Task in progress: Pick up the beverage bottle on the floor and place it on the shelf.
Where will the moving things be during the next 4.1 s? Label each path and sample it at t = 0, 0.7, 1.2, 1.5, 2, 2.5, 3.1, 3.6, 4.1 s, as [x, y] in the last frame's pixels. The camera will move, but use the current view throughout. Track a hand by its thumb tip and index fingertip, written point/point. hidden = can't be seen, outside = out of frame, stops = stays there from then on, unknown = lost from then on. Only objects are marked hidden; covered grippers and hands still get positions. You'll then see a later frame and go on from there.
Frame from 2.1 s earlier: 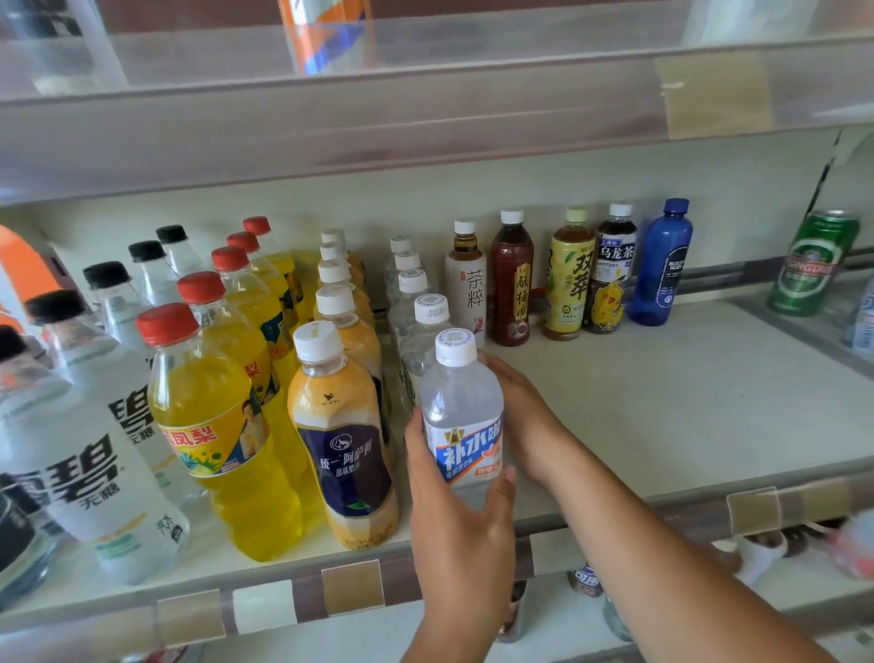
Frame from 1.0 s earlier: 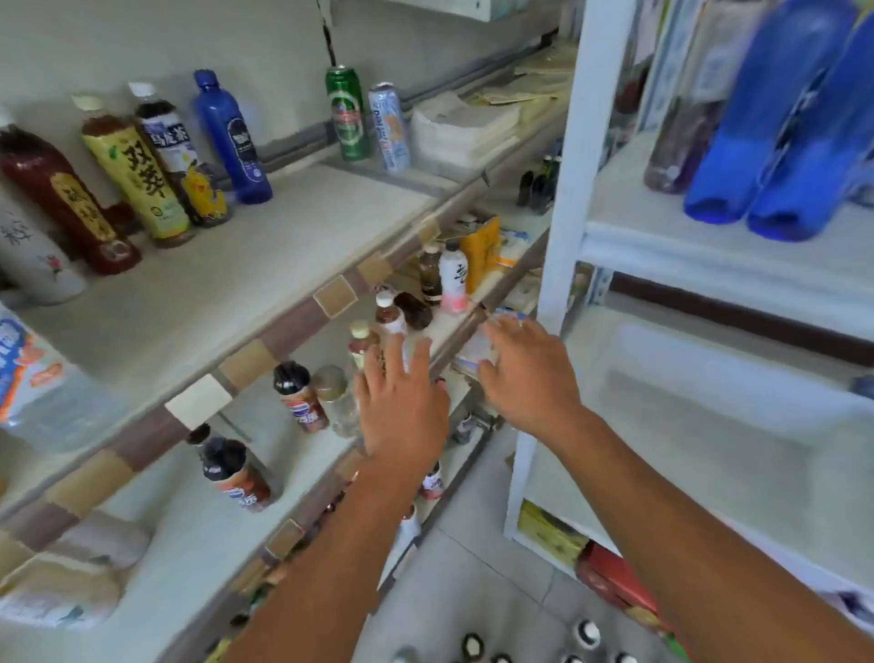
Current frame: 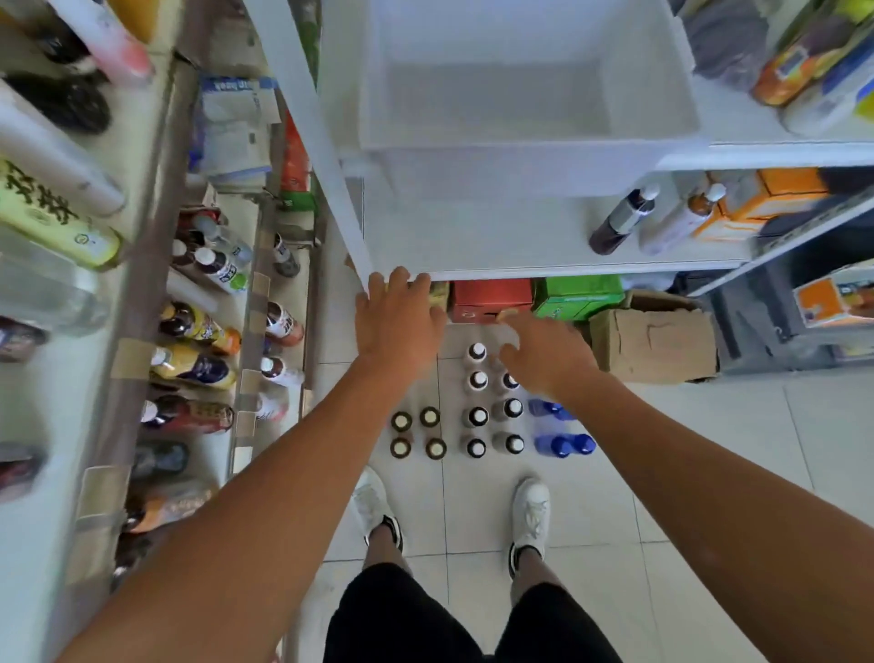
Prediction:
white-label tea bottle with red parrot: [477, 380] [477, 380] [477, 380] [479, 386] [481, 387] [479, 380] [398, 364] outside hidden
white-label tea bottle with red parrot: [508, 381] [508, 381] [508, 381] [505, 386] [505, 384] [524, 378] [504, 353] [174, 176] outside
left hand: [435, 302]/[421, 281] [478, 400]/[470, 389] [472, 390]/[467, 374] [479, 394]/[479, 376] [481, 399]/[482, 378] [492, 398]/[483, 366] [399, 342]/[346, 290] unknown
right hand: [508, 345]/[496, 313] [538, 402]/[534, 385] [515, 396]/[518, 381] [506, 389]/[512, 378] [500, 395]/[504, 377] [517, 388]/[526, 376] [494, 333]/[516, 267] unknown

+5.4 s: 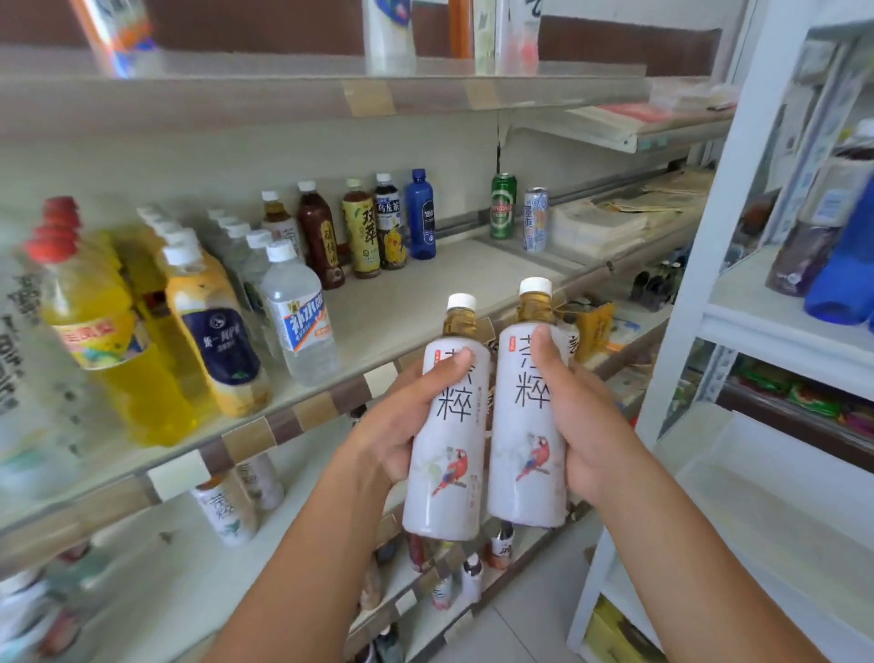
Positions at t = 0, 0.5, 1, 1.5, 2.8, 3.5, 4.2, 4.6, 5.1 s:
white-label tea bottle with red parrot: [451, 428] [429, 306] [385, 219] [316, 224] [284, 224] [283, 218] [284, 224] [283, 222] [280, 214]
white-label tea bottle with red parrot: [530, 414] [502, 330] [430, 248] [355, 237] [315, 245] stops
left hand: [478, 363]/[486, 374] [470, 282]/[445, 247] [397, 232]/[391, 210] [334, 231]/[312, 181] [275, 225]/[281, 204] [275, 226]/[281, 206] [281, 224]/[286, 205] [279, 221]/[286, 204] [293, 173]/[298, 185]
right hand: [535, 332]/[505, 353] [474, 281]/[467, 288] [414, 232]/[417, 232] [338, 233]/[343, 222] [298, 250]/[296, 234] [297, 244]/[293, 230] [302, 244]/[297, 230] [300, 248]/[294, 231] [338, 239]/[342, 230]

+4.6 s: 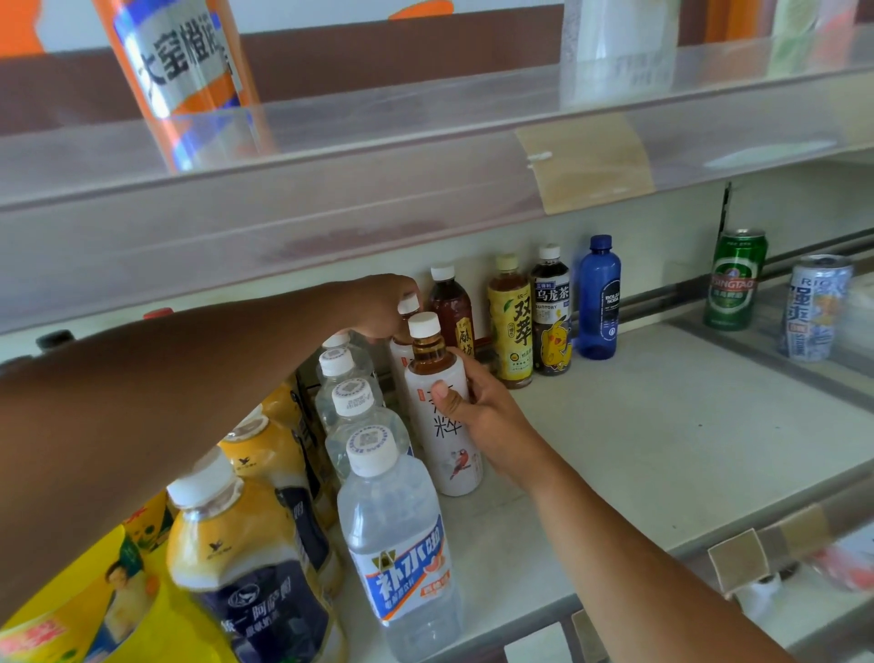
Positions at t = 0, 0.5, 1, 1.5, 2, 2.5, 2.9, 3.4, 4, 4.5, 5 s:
left hand: [405, 332]/[418, 305] [427, 275]/[434, 286] outside unknown
right hand: [426, 388]/[422, 356] [486, 385]/[493, 358] outside unknown

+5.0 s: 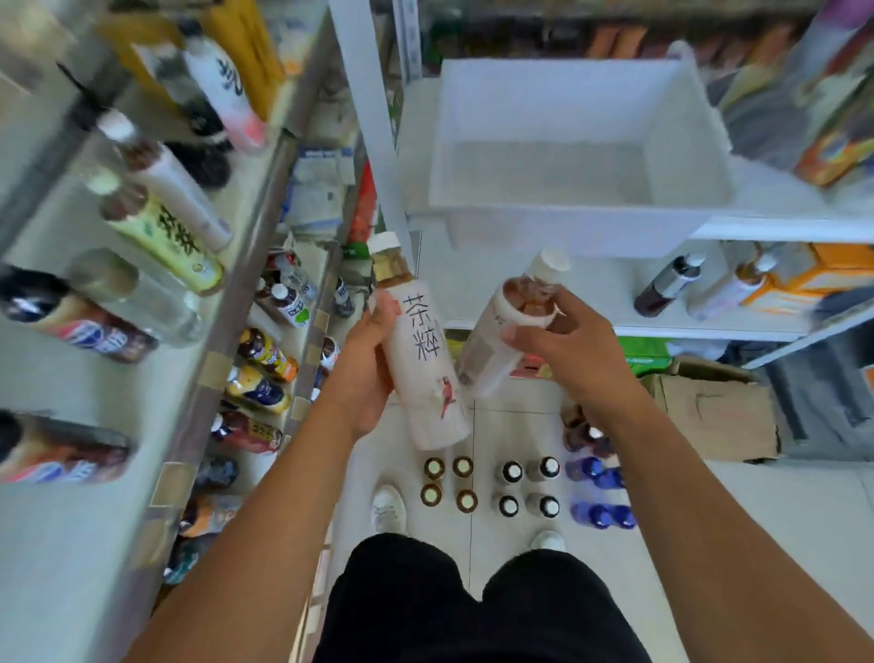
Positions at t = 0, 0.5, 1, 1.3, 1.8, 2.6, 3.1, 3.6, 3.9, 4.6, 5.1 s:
white-label tea bottle with red parrot: [419, 353] [347, 299] [171, 280] [30, 298] outside hidden hidden hidden hidden hidden hidden
white-label tea bottle with green bird: [508, 328] [461, 284] [386, 245] [281, 231] [9, 158] hidden hidden hidden hidden hidden hidden
left hand: [394, 293]/[418, 298] [283, 194]/[385, 244] [17, 164]/[225, 225] outside/[122, 219] outside unknown
right hand: [505, 337]/[512, 295] [489, 193]/[436, 235] [378, 154]/[302, 211] [216, 115]/[207, 213] outside unknown

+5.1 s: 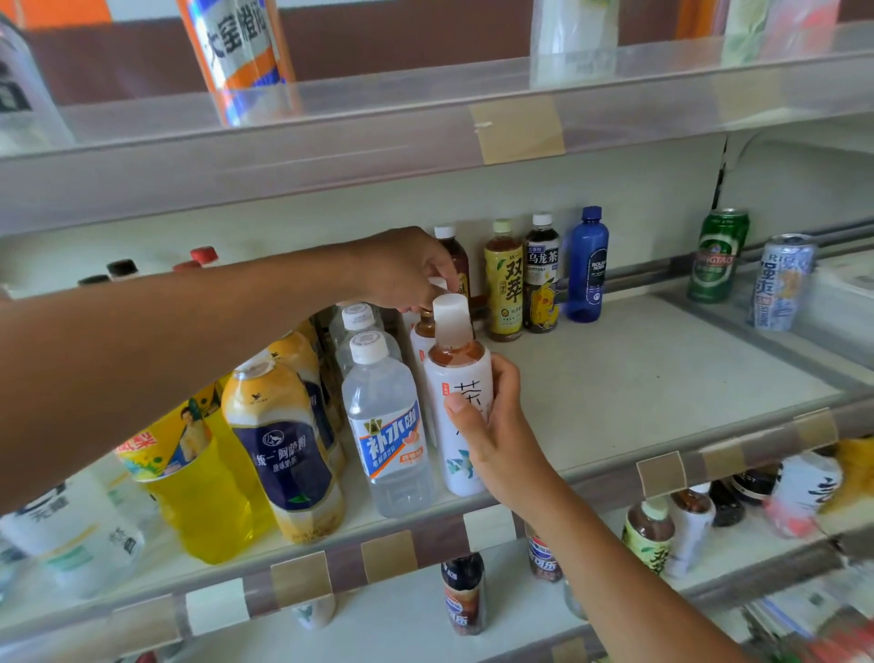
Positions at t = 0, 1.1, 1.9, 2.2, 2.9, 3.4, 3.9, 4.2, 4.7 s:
white-label tea bottle with green bird: [460, 403] outside stops
left hand: [441, 296]/[462, 289] outside outside outside outside outside unknown
right hand: [444, 399]/[463, 365] outside unknown

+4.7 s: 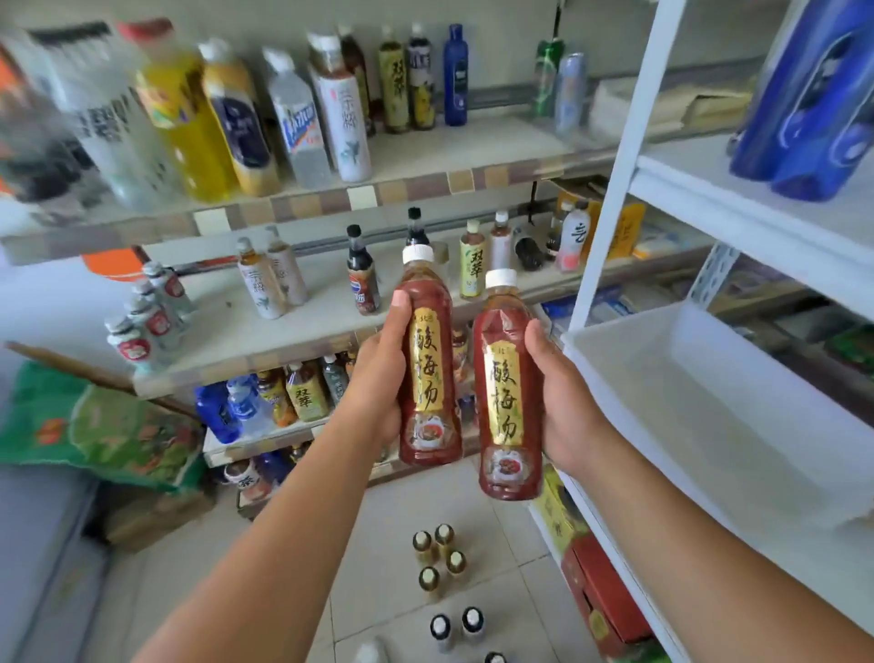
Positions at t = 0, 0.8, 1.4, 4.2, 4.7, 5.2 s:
dark red plum drink bottle: [426, 362] [308, 148] [356, 78] hidden hidden [350, 38]
dark red plum drink bottle: [507, 390] [393, 156] [420, 109] [367, 104] stops
left hand: [410, 293]/[440, 332] [299, 79]/[323, 117] [370, 15]/[363, 38] unknown
right hand: [526, 322]/[491, 338] [339, 81]/[349, 129] [379, 36]/[384, 71] [357, 65]/[359, 58] [354, 64]/[359, 59] [364, 49]/[361, 60]

